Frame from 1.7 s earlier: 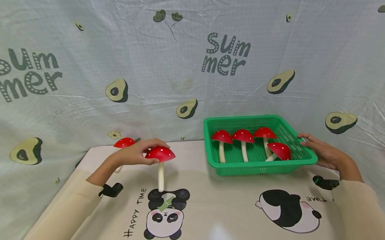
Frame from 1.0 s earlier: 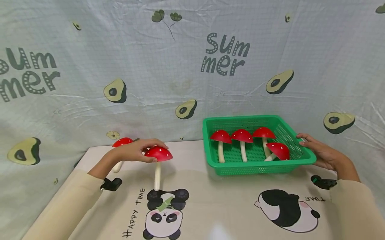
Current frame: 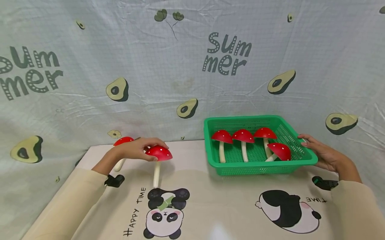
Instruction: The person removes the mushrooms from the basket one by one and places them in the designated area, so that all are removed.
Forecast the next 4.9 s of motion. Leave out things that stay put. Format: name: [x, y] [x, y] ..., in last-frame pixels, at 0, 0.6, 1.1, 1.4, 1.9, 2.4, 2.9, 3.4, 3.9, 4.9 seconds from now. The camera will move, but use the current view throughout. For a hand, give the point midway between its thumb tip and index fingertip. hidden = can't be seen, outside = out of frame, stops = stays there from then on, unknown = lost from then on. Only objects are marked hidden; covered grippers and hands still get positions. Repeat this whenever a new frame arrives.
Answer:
red-capped toy mushroom: [159, 159] [154, 156] [148, 151] [146, 150] [148, 150] [149, 149] [150, 147] [148, 146] [148, 146] [149, 150]
left hand: [160, 155] [155, 153] [150, 149] [148, 148] [149, 147] [150, 146] [151, 144] [150, 144] [151, 143] [152, 147]

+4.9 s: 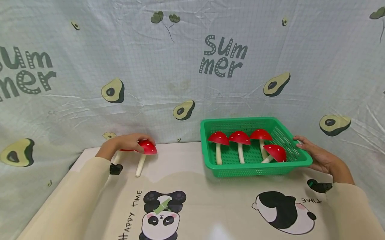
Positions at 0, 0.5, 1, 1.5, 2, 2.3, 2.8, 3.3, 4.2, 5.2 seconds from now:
left hand: [148, 150] [146, 150] [148, 148] [159, 146] [175, 147] [178, 149] [184, 151] [188, 152] [202, 145] [230, 139]

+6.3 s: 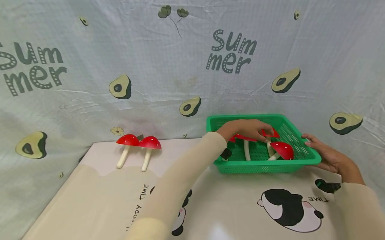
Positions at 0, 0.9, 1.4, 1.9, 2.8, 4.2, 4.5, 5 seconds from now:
red-capped toy mushroom: [279, 153] [280, 153] [268, 153] [263, 153] [251, 135] [229, 129] [224, 130] [215, 135]
left hand: [267, 140] [288, 155] [272, 158] [267, 156] [259, 133] [230, 120] [226, 121] [222, 129]

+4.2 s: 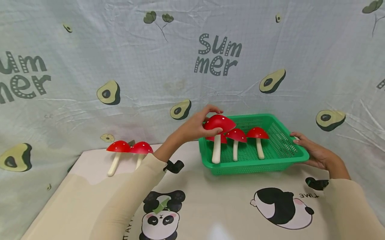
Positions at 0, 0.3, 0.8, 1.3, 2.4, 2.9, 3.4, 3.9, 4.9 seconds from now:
red-capped toy mushroom: [218, 131] [214, 132] [206, 137] [200, 138] [186, 149] [175, 149] [169, 149] [168, 150] [166, 155]
left hand: [219, 121] [215, 123] [212, 131] [205, 131] [186, 142] [174, 141] [170, 141] [170, 144] [170, 150]

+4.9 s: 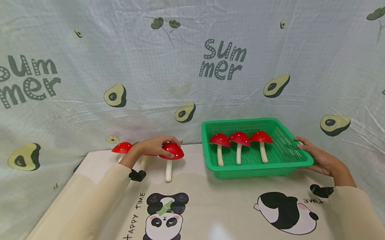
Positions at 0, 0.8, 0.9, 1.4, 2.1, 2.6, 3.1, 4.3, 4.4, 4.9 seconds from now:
left hand: [174, 152] [172, 153] [171, 153] [171, 156] [171, 155] [172, 151] [170, 150] [175, 144] [178, 141] [201, 141]

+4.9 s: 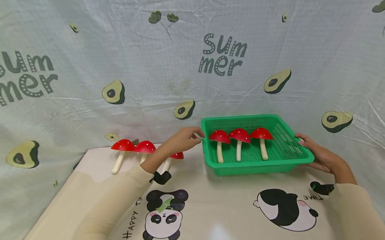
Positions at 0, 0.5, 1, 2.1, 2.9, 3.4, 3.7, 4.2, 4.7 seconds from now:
red-capped toy mushroom: [220, 141] [220, 141] [220, 141] [220, 145] [222, 145] [225, 143] [228, 135] [225, 129] [218, 143]
left hand: [200, 138] [214, 131] [224, 128] [225, 138] [225, 140] [229, 138] [234, 129] [227, 123] [219, 136]

